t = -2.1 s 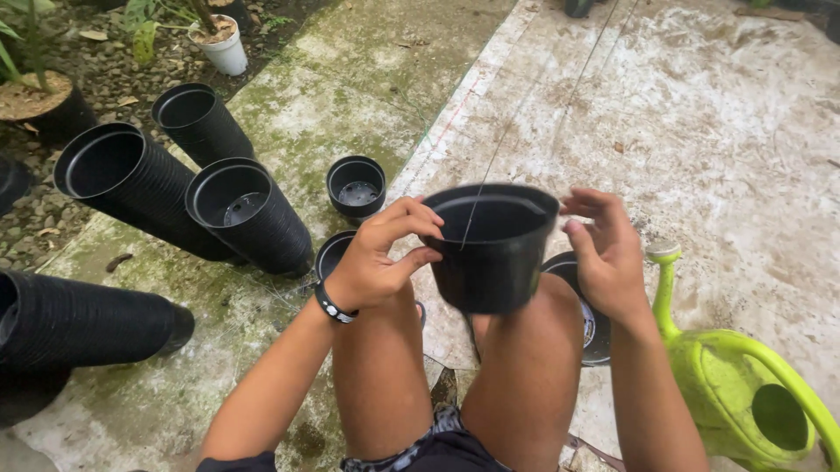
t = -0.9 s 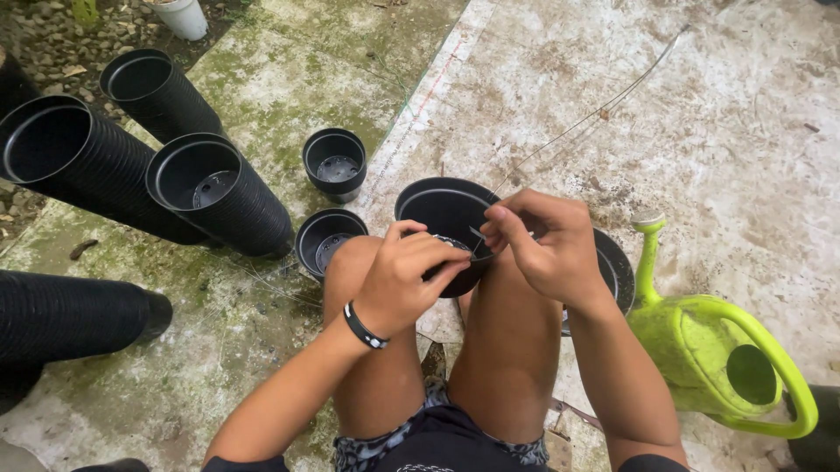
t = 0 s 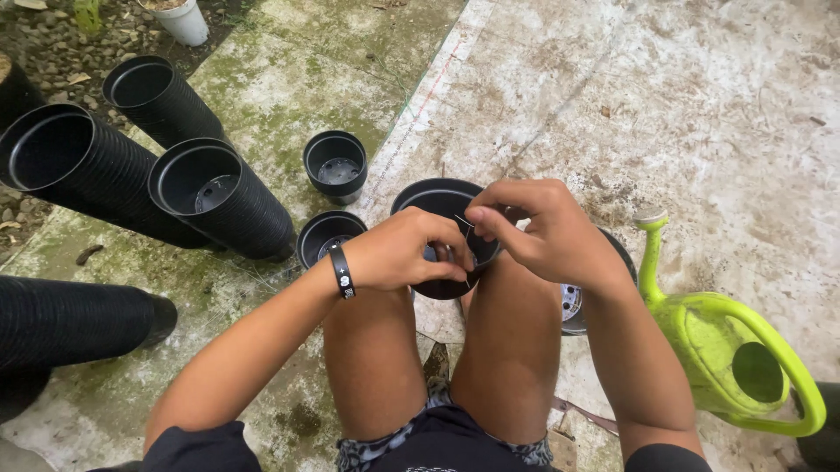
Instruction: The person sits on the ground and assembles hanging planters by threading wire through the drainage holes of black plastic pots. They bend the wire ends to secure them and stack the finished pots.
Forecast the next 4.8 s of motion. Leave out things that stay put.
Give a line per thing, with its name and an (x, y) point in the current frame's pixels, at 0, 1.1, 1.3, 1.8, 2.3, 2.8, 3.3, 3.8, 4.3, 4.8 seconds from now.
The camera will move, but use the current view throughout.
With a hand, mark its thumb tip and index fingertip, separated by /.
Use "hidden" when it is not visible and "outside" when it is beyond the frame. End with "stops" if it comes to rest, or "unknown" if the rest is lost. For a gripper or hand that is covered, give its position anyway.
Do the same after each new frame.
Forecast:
small black plastic pot with wire hanger: (442, 236) (493, 151) (495, 157) (456, 191) (477, 182) (452, 181) (465, 149) (469, 162) stops
thin metal wire hanger strands: hidden hidden hidden hidden hidden hidden hidden hidden (259, 306) (289, 327)
left hand: (459, 278)/(466, 266) (442, 181)/(427, 145) (445, 179)/(450, 148) (420, 161)/(445, 129) outside/(434, 6) outside/(446, 10) unknown
right hand: (475, 219)/(472, 217) (480, 210)/(476, 208) (477, 216)/(473, 216) (488, 256)/(481, 215) (485, 224)/(498, 217) (455, 214)/(457, 208) (463, 180)/(457, 173) (463, 190)/(465, 183) (374, 256)/(351, 239) (377, 246)/(355, 233)

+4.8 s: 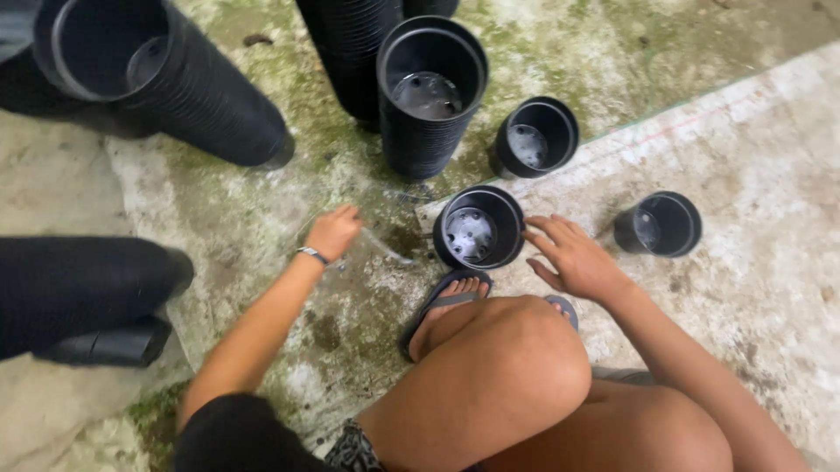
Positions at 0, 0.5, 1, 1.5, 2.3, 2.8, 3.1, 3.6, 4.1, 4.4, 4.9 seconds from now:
large black plastic pot: (623, 378) (623, 378) (684, 456) (750, 422) (786, 440) stops
thin metal wire hanger strands: (377, 243) (436, 204) (492, 164) (629, 240) (822, 283) (835, 326) outside outside outside outside outside
left hand: (349, 228)/(359, 224) (407, 240)/(408, 234) (496, 180)/(497, 174) (568, 230)/(577, 222) (748, 228)/(761, 227) (837, 280)/outside outside outside outside outside outside
right hand: (532, 262)/(525, 234) (719, 358)/(733, 344) (610, 469)/(634, 465) (655, 418)/(710, 416) outside outside outside outside outside/(838, 304) outside/(837, 318) outside

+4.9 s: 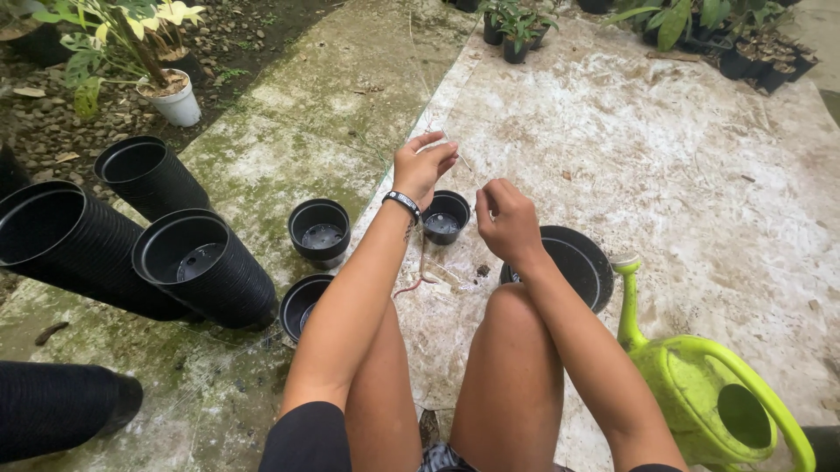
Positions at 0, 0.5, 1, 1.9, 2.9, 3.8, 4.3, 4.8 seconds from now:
thin metal wire hanger strands: (442, 135) (434, 124) (411, 168) (449, 133) (443, 137) (473, 140) (492, 124) (444, 148)
left hand: (453, 144)/(446, 137) (435, 118)/(435, 115) (338, 102)/(338, 103) (479, 160)/(485, 169) (462, 155)/(460, 154) (471, 171)/(474, 159) (475, 172)/(477, 163) (396, 119)/(401, 128)
right hand: (479, 193)/(484, 200) (477, 192)/(477, 203) (532, 219)/(532, 232) (488, 198)/(485, 210) (498, 197)/(502, 216) (475, 180)/(471, 174) (482, 177)/(482, 172) (461, 209)/(462, 206)

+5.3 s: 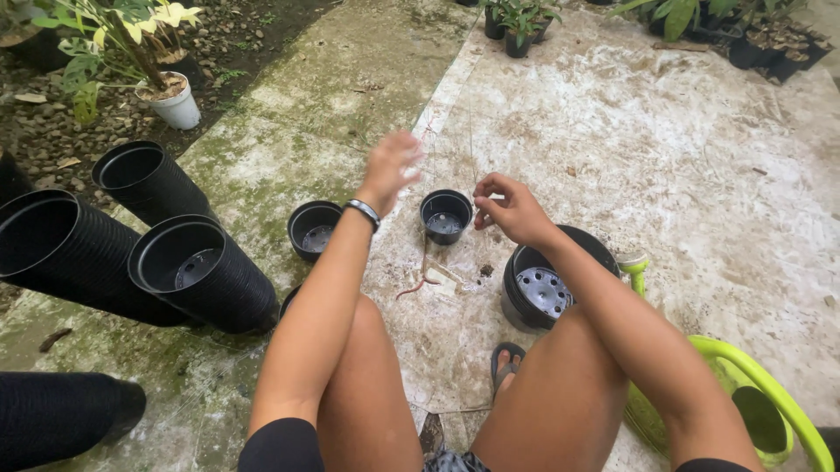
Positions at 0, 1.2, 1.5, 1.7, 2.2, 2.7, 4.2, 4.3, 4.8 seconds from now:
thin metal wire hanger strands: (472, 147) (432, 144) (455, 149) (450, 141) (411, 127) (410, 145) (400, 177) (435, 181) (481, 198)
left hand: (409, 142)/(408, 135) (427, 134)/(429, 139) (453, 151)/(459, 150) (447, 142)/(456, 148) (409, 115)/(418, 122) (391, 109)/(399, 113) (409, 135)/(404, 139) (453, 165)/(446, 164) (477, 196)/(478, 198)
right hand: (476, 201)/(475, 198) (471, 182)/(466, 198) (485, 165)/(474, 180) (476, 168)/(470, 187) (460, 180)/(461, 196) (477, 214)/(485, 221) (512, 213)/(508, 177) (503, 205)/(504, 164) (490, 205)/(494, 196)

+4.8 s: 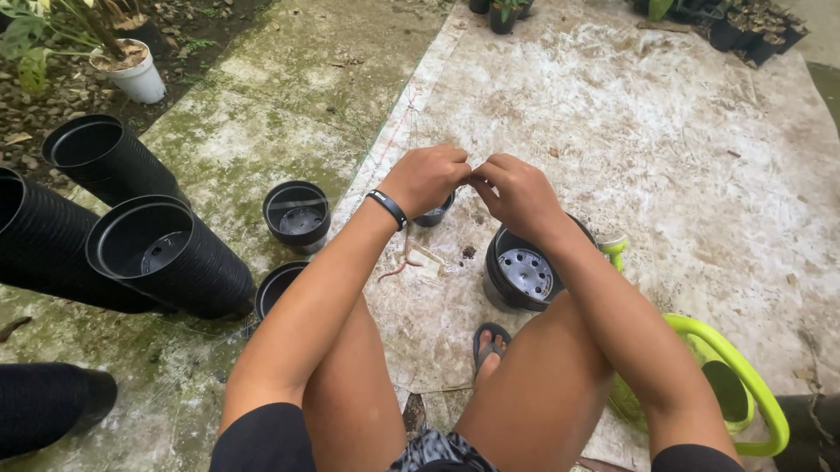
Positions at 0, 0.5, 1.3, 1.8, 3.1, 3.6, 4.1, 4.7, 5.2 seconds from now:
thin metal wire hanger strands: (462, 177) (463, 166) (385, 171) (360, 198) (451, 180) (458, 140) (463, 151) (469, 161) (462, 150)
left hand: (459, 175)/(459, 177) (467, 166)/(465, 162) (467, 168)/(467, 166) (469, 152)/(470, 151) (441, 174)/(440, 175) (458, 159)/(457, 151) (460, 165)/(461, 161) (462, 173)/(461, 171) (460, 162)/(458, 160)
right hand: (472, 185)/(476, 176) (478, 170)/(485, 166) (479, 169)/(487, 170) (475, 151)/(483, 155) (458, 193)/(458, 189) (459, 177)/(455, 175) (471, 165)/(470, 161) (468, 174)/(475, 168) (463, 172)/(471, 154)

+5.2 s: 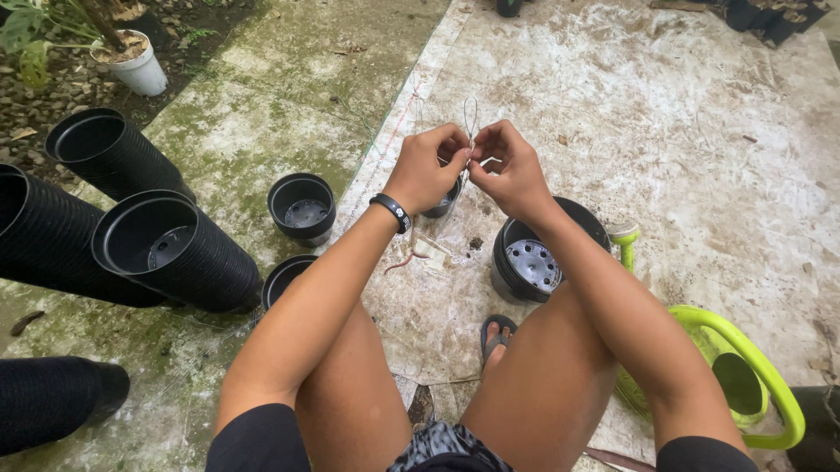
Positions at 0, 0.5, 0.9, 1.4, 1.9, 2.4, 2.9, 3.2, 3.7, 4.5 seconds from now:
thin metal wire hanger strands: (470, 139) (447, 149) (422, 136) (471, 106) (495, 119) (444, 104) (496, 109) (514, 110) (537, 104) (497, 142)
left hand: (467, 152)/(465, 150) (449, 117)/(446, 118) (395, 87)/(393, 89) (465, 163)/(461, 153) (455, 148)/(451, 148) (424, 153)/(427, 140) (461, 182)/(462, 169) (467, 187)/(464, 174) (452, 157)/(461, 126) (466, 169)/(470, 187)
right hand: (470, 162)/(479, 144) (459, 189)/(460, 177) (463, 212)/(458, 201) (469, 193)/(469, 187) (481, 184)/(481, 178) (490, 176)/(494, 174) (483, 163)/(476, 154) (481, 162)/(475, 161) (502, 155)/(499, 157) (506, 162)/(502, 165)

